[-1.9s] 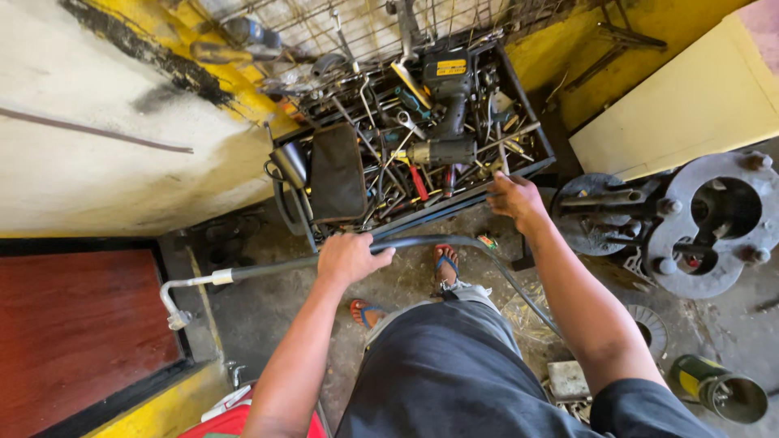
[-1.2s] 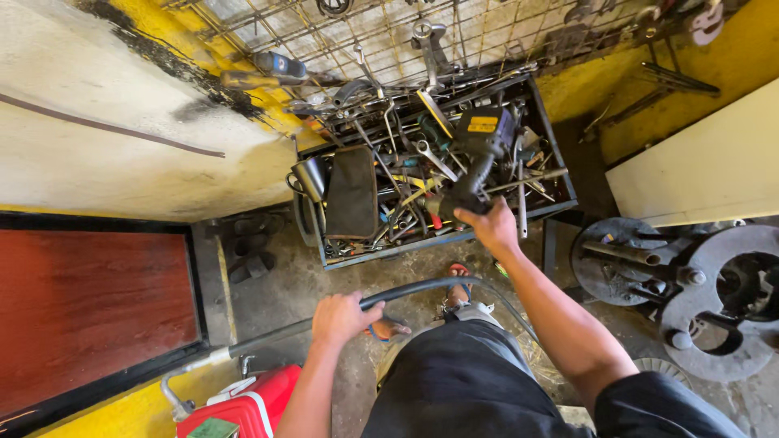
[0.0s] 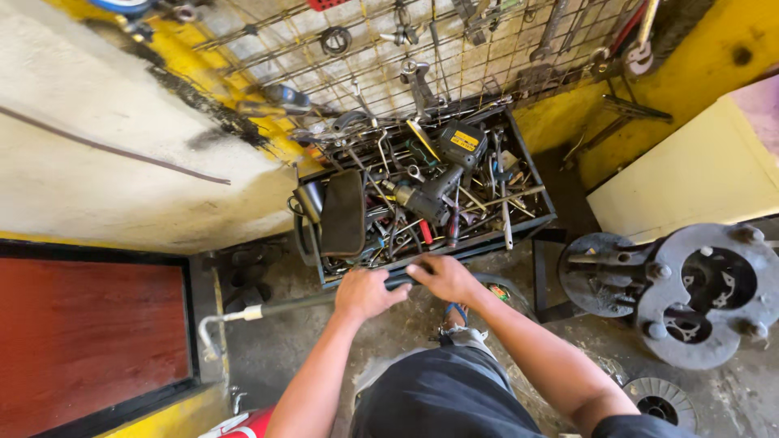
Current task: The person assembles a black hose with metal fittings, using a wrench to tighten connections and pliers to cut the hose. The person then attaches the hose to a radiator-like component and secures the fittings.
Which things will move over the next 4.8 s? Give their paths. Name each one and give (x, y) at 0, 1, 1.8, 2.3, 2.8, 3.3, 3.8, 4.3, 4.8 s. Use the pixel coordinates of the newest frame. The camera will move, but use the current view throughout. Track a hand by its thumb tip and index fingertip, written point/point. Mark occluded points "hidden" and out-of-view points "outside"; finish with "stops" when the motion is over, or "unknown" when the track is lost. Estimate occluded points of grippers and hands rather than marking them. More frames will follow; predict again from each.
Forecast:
black hose with metal elbow fitting: (396, 280) (403, 436) outside outside outside outside outside (432, 321) (404, 284)
left hand: (409, 289)/(384, 288) outside outside outside outside outside outside (438, 327)/(422, 328) (413, 287)/(400, 286)
right hand: (411, 272)/(416, 270) outside/(427, 426) outside outside outside outside outside (444, 275)/(453, 272) (434, 207)/(442, 202)

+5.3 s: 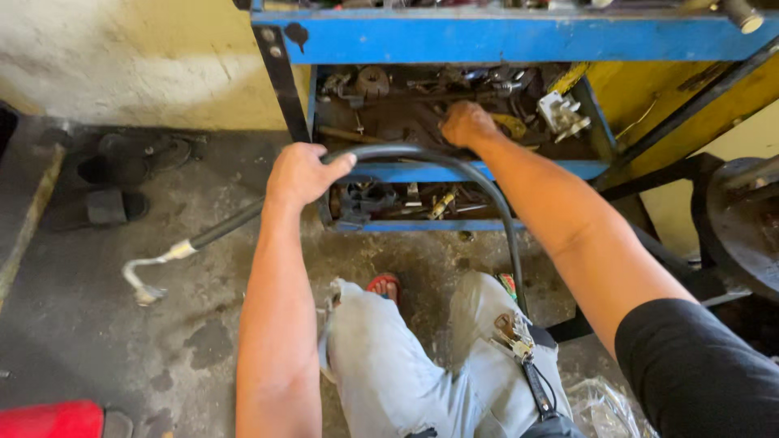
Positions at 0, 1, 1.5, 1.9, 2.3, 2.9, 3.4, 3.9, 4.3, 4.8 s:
black hose with metal elbow fitting: (359, 153) (399, 161) (408, 162) (404, 163) (405, 169) (419, 175) (412, 184) (421, 183) (446, 162) (577, 164)
blue-handled cutting pliers: hidden hidden hidden hidden hidden hidden hidden hidden (499, 135) (758, 334)
left hand: (364, 155)/(328, 155) (409, 169)/(378, 168) (418, 169)/(381, 174) (417, 170)/(382, 173) (418, 176)/(383, 180) (430, 183)/(396, 184) (423, 192)/(391, 192) (434, 190)/(399, 187) (458, 169)/(423, 168) (611, 169)/(534, 192)
right hand: (425, 114)/(440, 110) (451, 73)/(459, 55) (467, 80)/(469, 68) (451, 79)/(457, 66) (450, 85)/(456, 76) (464, 86)/(469, 82) (464, 84)/(469, 85) (508, 75)/(509, 83) (505, 97)/(498, 106) (761, 338)/(725, 354)

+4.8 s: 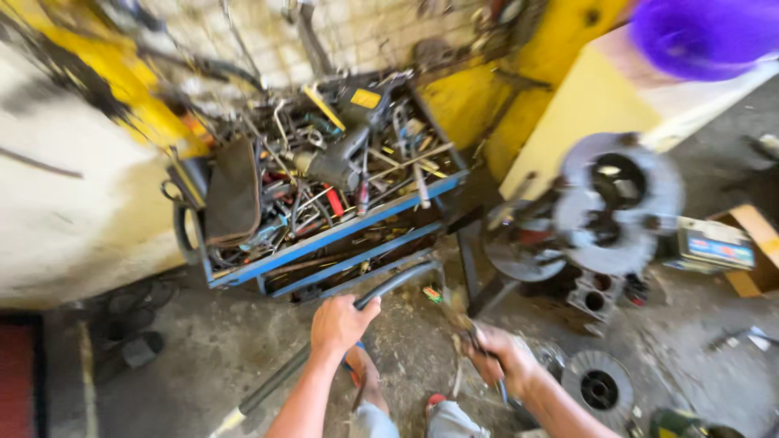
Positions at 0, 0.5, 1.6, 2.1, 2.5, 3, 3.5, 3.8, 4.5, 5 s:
black hose with metal elbow fitting: (371, 296) (508, 338) outside outside outside outside outside outside outside outside
blue-handled cutting pliers: (472, 335) (541, 422) outside outside outside outside outside outside outside outside
left hand: (380, 300)/(360, 310) (487, 361)/(439, 368) outside outside outside outside outside outside outside outside
right hand: (470, 338)/(464, 347) outside/(527, 430) outside outside outside outside outside outside outside outside

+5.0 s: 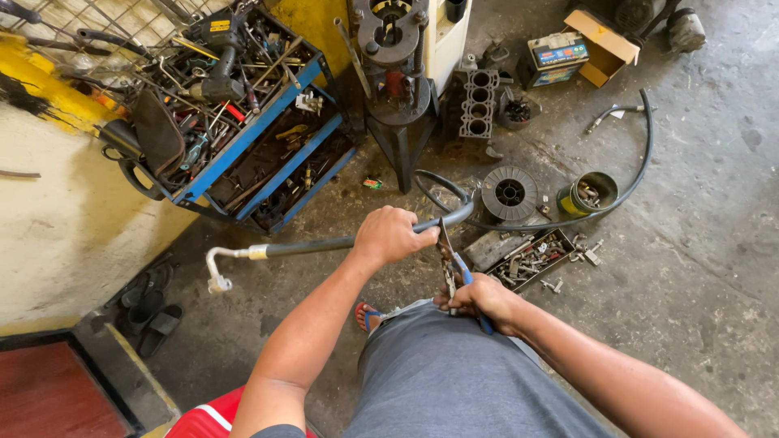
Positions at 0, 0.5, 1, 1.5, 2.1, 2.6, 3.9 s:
black hose with metal elbow fitting: (424, 226) (404, 188) (397, 194) (413, 193) (404, 190) (329, 262) (264, 251)
blue-handled cutting pliers: (455, 268) (435, 232) (430, 229) (443, 228) (443, 217) (439, 232) (438, 265)
left hand: (436, 233)/(407, 239) (416, 198)/(389, 203) (411, 199)/(386, 204) (427, 199)/(397, 205) (421, 193)/(397, 204) (419, 207)/(395, 224) (370, 212)/(339, 228)
right hand: (456, 301)/(444, 292) (432, 262)/(428, 255) (428, 256)/(425, 255) (432, 241)/(441, 257) (437, 230)/(459, 236) (448, 255)/(463, 248) (451, 310)/(426, 295)

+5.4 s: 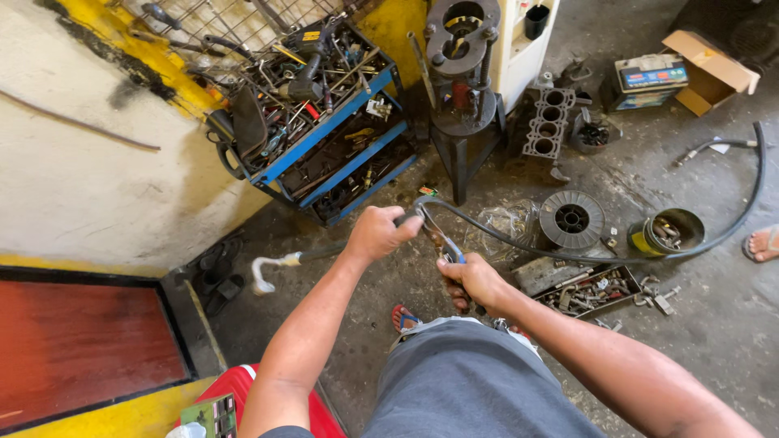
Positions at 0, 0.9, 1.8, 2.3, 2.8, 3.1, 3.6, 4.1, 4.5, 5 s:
black hose with metal elbow fitting: (341, 247) (320, 237) (252, 201) (374, 218) (668, 328) outside outside outside outside outside
blue-handled cutting pliers: (448, 248) (493, 272) (286, 120) hidden hidden hidden hidden hidden hidden hidden
left hand: (419, 221)/(400, 232) (335, 208)/(343, 230) (260, 161)/(277, 183) (444, 210)/(444, 196) (674, 352)/(651, 321) outside outside outside outside outside
right hand: (439, 263)/(452, 281) (483, 286)/(499, 283) (276, 127)/(287, 117) (439, 195)/(447, 194) (700, 349)/(737, 333) outside outside outside outside outside

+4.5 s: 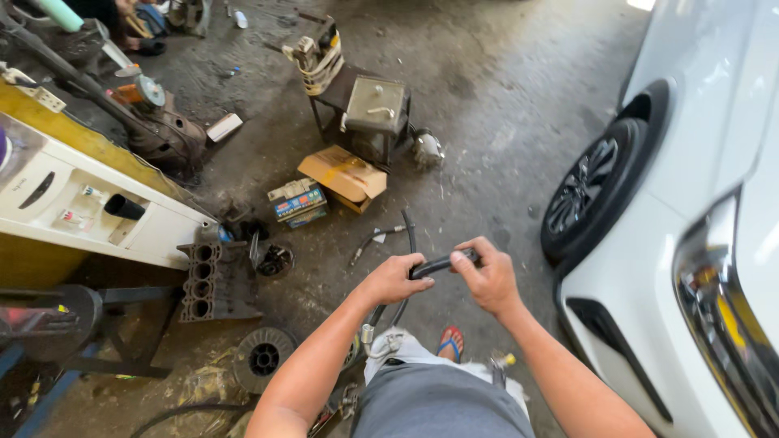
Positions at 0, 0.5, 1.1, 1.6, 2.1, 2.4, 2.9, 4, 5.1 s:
black hose with metal elbow fitting: (432, 265) (367, 125) (337, 67) (350, 102) (353, 93) (350, 93) (329, 72) outside outside
short metal ferrule sleeve: (377, 89) (377, 89) (377, 89) (364, 93) (360, 88) (355, 92) (338, 70) outside outside
bent metal pipe fitting: (381, 111) (381, 111) (381, 111) (381, 111) (381, 111) (381, 111) (362, 83) outside outside
left hand: (430, 284)/(420, 273) (379, 125)/(374, 124) (343, 63)/(337, 75) (355, 97)/(350, 108) (359, 91)/(353, 99) (361, 85)/(352, 96) (336, 61)/(337, 73) outside/(329, 6) outside
right hand: (454, 254)/(458, 250) (406, 138)/(409, 135) (372, 82)/(375, 75) (360, 87)/(362, 86) (359, 79)/(358, 78) (360, 95)/(360, 96) (361, 88)/(361, 95) outside outside

